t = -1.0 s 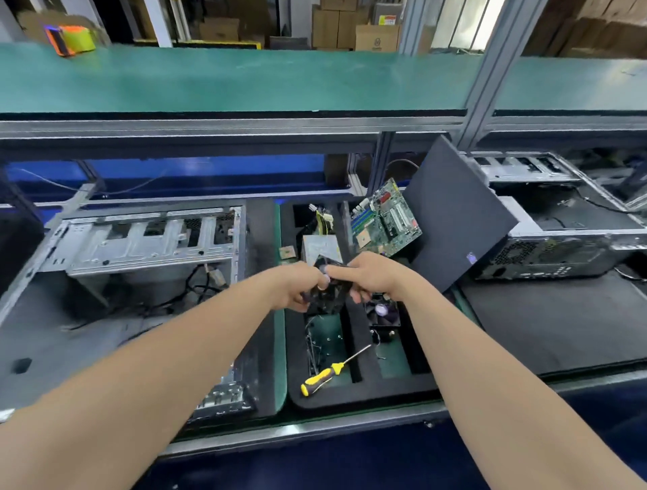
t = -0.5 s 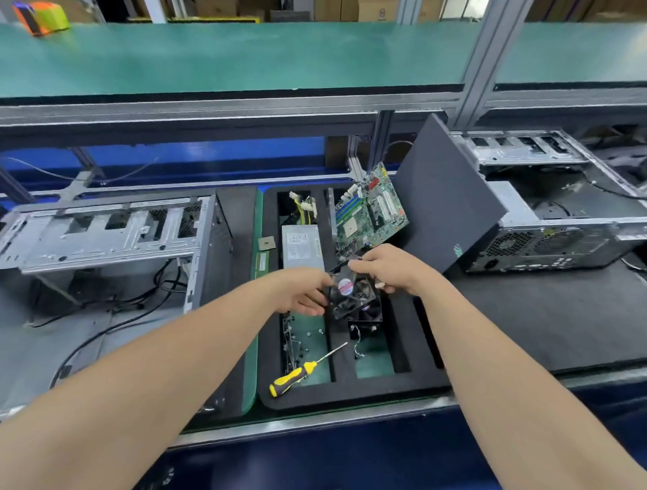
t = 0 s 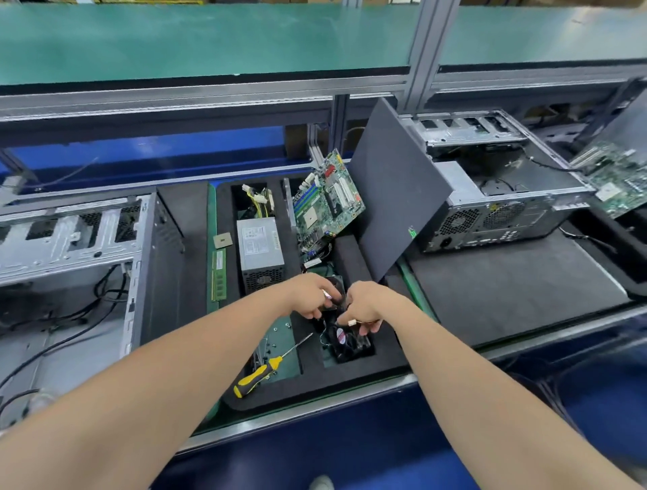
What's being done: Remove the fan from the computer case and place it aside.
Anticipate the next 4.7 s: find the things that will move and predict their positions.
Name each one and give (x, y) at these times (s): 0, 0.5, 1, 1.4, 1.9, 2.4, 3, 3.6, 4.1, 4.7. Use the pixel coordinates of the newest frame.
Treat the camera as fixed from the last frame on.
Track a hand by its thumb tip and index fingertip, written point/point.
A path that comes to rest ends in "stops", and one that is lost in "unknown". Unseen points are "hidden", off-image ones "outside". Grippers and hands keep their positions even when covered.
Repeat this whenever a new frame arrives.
yellow and black screwdriver: (270, 366) (270, 366) (267, 369) (264, 341) (138, 360) outside outside outside hidden hidden
open metal computer case: (71, 298) (71, 298) (71, 298) (71, 298) (71, 298) (71, 298) (71, 298) (71, 298) (71, 298) (44, 319)
left hand: (313, 298)/(337, 299) (297, 307)/(309, 310) (279, 365)/(263, 362) (264, 344)/(264, 360) (129, 368)/(159, 377) outside outside outside outside outside
right hand: (343, 321)/(353, 321) (346, 313)/(351, 298) (297, 334)/(306, 347) (267, 337)/(270, 335) (151, 349)/(163, 339) outside outside outside outside outside/(29, 406)

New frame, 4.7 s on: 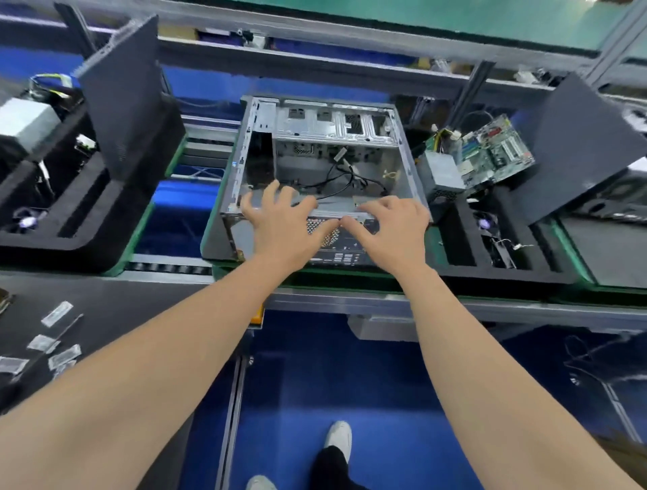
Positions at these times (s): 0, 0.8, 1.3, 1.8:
open metal computer case: (323, 177) (324, 147) (328, 155) (328, 155)
left hand: (335, 217)/(311, 208) (296, 186)/(302, 169) (226, 290)/(223, 284) (236, 302)/(238, 300)
right hand: (345, 217)/(359, 212) (348, 181)/(353, 177) (254, 292)/(248, 287) (243, 299)/(252, 299)

